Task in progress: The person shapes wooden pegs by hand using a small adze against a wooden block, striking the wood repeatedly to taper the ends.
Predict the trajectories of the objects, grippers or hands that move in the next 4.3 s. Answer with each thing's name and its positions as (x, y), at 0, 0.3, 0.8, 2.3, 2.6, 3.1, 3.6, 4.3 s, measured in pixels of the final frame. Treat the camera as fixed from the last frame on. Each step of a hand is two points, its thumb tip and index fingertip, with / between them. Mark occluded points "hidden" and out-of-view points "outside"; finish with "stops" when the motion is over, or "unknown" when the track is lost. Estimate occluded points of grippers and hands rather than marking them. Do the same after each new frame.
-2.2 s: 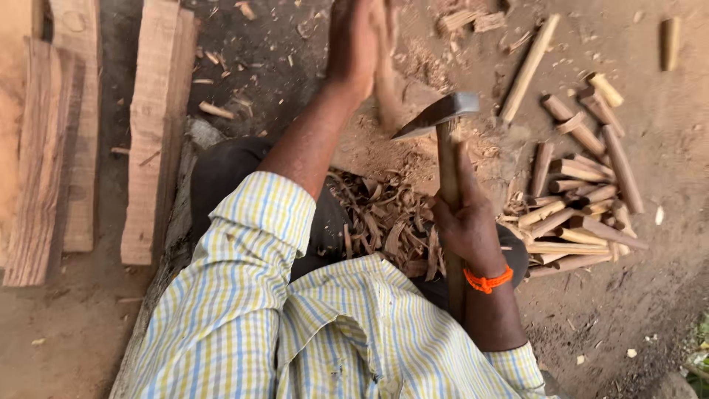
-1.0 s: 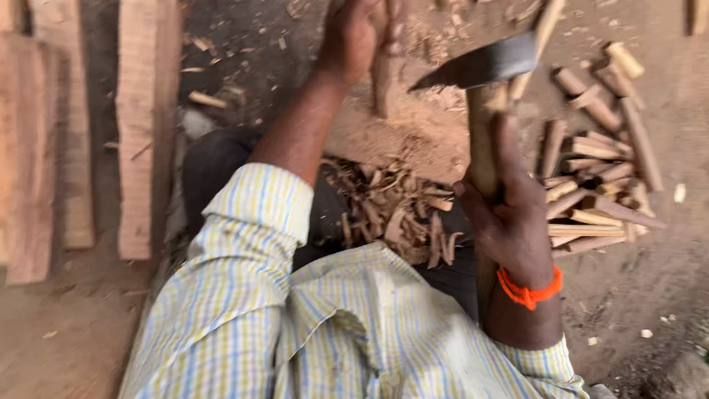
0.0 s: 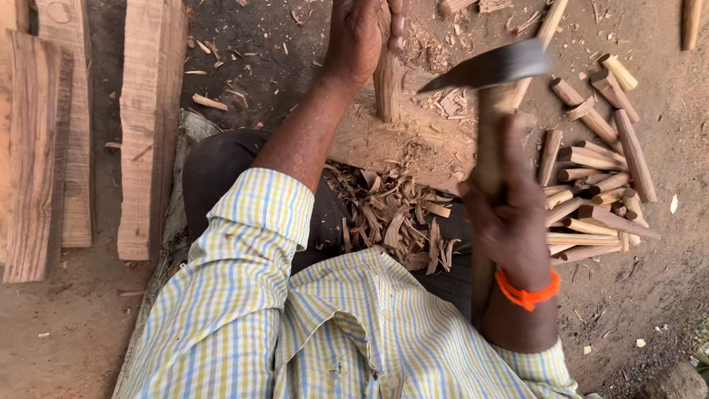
small adze with wooden handle: (492, 135) (447, 147) (441, 151) (472, 137) (438, 142) (452, 151) (441, 157) (477, 151)
left hand: outside/(398, 9) outside/(407, 27) outside/(406, 24) outside/(391, 21) (401, 2)/outside outside/(378, 5) outside/(399, 24) (391, 1)/(400, 22)
right hand: (473, 191)/(507, 124) (450, 188)/(477, 121) (436, 189)/(452, 129) (454, 188)/(485, 122) (433, 181)/(451, 120) (438, 191)/(459, 130) (441, 191)/(462, 132) (461, 199)/(499, 141)

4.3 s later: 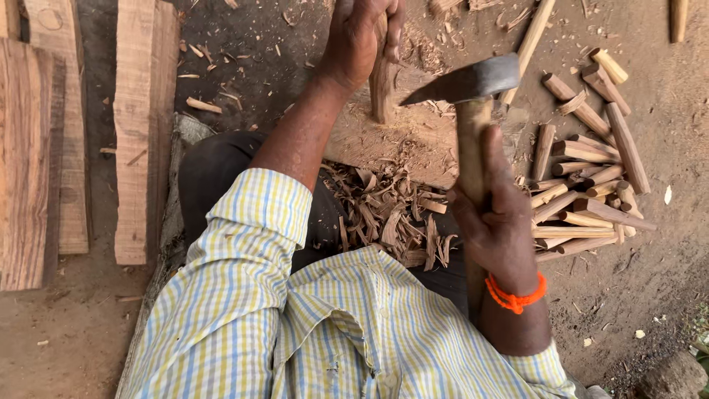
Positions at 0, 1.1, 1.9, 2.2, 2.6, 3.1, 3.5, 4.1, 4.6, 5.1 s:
small adze with wooden handle: (472, 144) (466, 139) (435, 141) (494, 129) (455, 136) (468, 137) (433, 156) (492, 139) (476, 139) (478, 136)
left hand: outside/(392, 15) (402, 17)/(411, 42) (388, 10)/(394, 36) (389, 1)/(397, 27) outside/(399, 23) outside/(400, 9) outside/(385, 25) (401, 7)/(413, 17) (404, 7)/outside (414, 8)/outside
right hand: (457, 193)/(493, 133) (450, 206)/(467, 135) (437, 203)/(457, 132) (471, 184)/(503, 122) (443, 198)/(459, 136) (453, 199)/(469, 134) (427, 195)/(441, 134) (473, 192)/(513, 124) (463, 192)/(498, 125) (460, 186)/(499, 119)

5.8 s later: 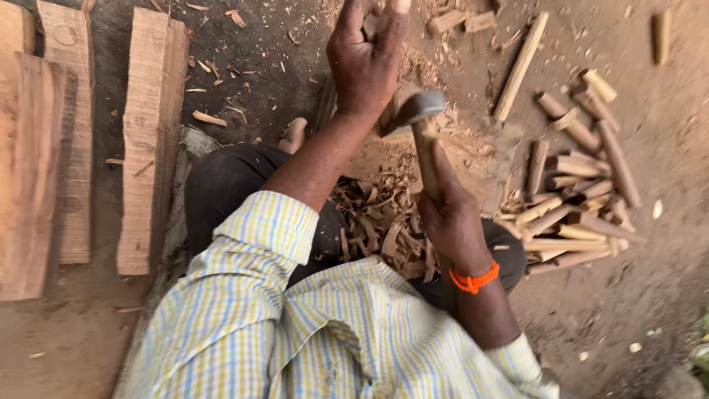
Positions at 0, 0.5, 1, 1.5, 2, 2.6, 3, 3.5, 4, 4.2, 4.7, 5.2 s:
small adze with wooden handle: (428, 157) (439, 161) (425, 169) (422, 168) (426, 168) (466, 154) (453, 159) (450, 164) (479, 154) (500, 154) (480, 151) (466, 146)
left hand: (406, 11)/(394, 3) (398, 8)/(405, 36) (402, 24)/(403, 47) (398, 21)/(404, 49) (384, 11)/(394, 43) (379, 9)/(388, 40) (394, 22)/(401, 49) (395, 19)/(404, 47) (413, 24)/(425, 36) (407, 33)/(418, 43) (416, 36)/(418, 39) (408, 23)/(413, 11)
right hand: (425, 198)/(435, 140) (434, 201)/(453, 140) (430, 205)/(439, 142) (430, 209)/(437, 147) (426, 199)/(440, 142) (453, 201)/(476, 139) (446, 203)/(467, 139) (440, 206)/(457, 144) (464, 197)/(495, 132) (479, 192)/(529, 130) (463, 198)/(504, 135) (452, 198)/(481, 133)

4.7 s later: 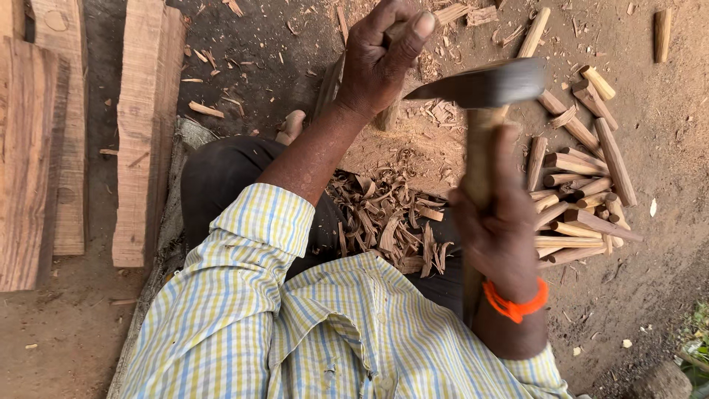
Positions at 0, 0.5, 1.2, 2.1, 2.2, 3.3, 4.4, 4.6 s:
small adze with wooden handle: (482, 150) (468, 145) (447, 157) (461, 158) (500, 151) (507, 159) (434, 159) (465, 154)
left hand: (421, 32)/(422, 36) (413, 19)/(417, 7) (399, 11)/(403, 9) (411, 18)/(412, 47) (403, 10)/(407, 42) (408, 23)/(421, 43) (398, 34)/(419, 34) (409, 31)/(412, 35)
right hand: (463, 196)/(507, 134) (452, 196)/(483, 131) (438, 200)/(456, 135) (448, 197)/(472, 135) (478, 198)/(520, 135) (477, 199)/(531, 145) (429, 198)/(447, 136) (453, 199)/(479, 134)

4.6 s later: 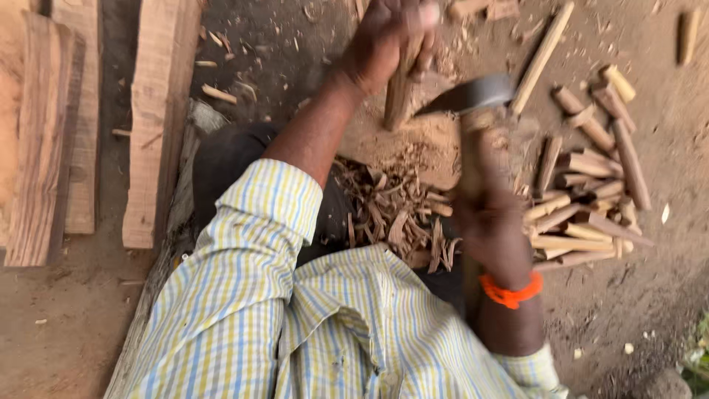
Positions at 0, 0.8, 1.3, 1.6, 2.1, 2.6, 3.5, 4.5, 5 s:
small adze with wooden handle: (473, 150) (432, 164) (440, 172) (457, 160) (460, 171) (450, 166) (533, 151) (492, 140) (553, 147)
brown wooden peg blank: (402, 75) (393, 81) (385, 78) (384, 70) (418, 26) (412, 47) (410, 83) (399, 83) (411, 81)
left hand: (418, 25)/(421, 29) (404, 10)/(405, 51) outside/(405, 32) outside/(400, 21) (422, 48)/(417, 11) (410, 85)/(409, 38) (438, 46)/(430, 57) (434, 42)/(422, 54) (447, 43)/(438, 46)
right hand: (461, 195)/(488, 129) (433, 197)/(448, 141) (441, 207)/(455, 147) (445, 202)/(467, 144) (443, 207)/(480, 158) (437, 200)/(471, 149) (496, 198)/(586, 130) (471, 200)/(505, 123) (507, 205)/(568, 137)

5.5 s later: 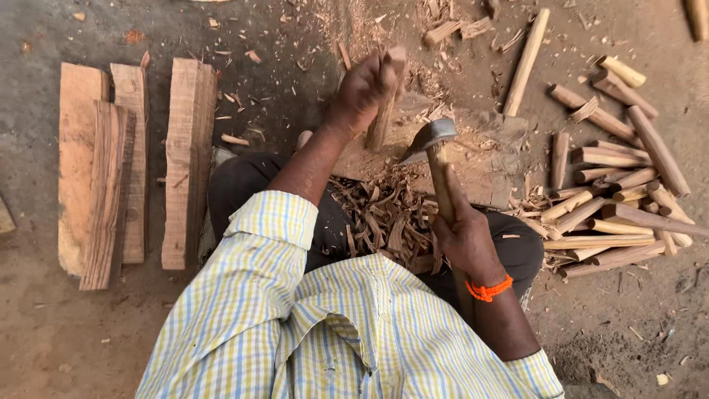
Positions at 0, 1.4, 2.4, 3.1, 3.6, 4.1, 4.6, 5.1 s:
small adze with wooden handle: (441, 181) (510, 126) (636, 288) (344, 160) (373, 145) (374, 140) (411, 144) (671, 219)
brown wooden peg blank: (384, 103) (345, 113) (350, 113) (361, 96) (361, 104) (355, 94) (344, 110) (344, 103)
left hand: (383, 77)/(394, 69) (325, 48)/(324, 57) (323, 34)/(326, 45) (335, 37)/(338, 44) (320, 38)/(321, 48) (320, 31)/(316, 30) (319, 37)/(322, 38) (306, 20)/(314, 37)
right hand: (437, 219)/(456, 165) (484, 208)/(551, 119) (403, 208)/(410, 147) (370, 216)/(344, 165) (406, 199)/(384, 143) (396, 205)/(386, 143) (413, 202)/(421, 136) (421, 211)/(439, 149)

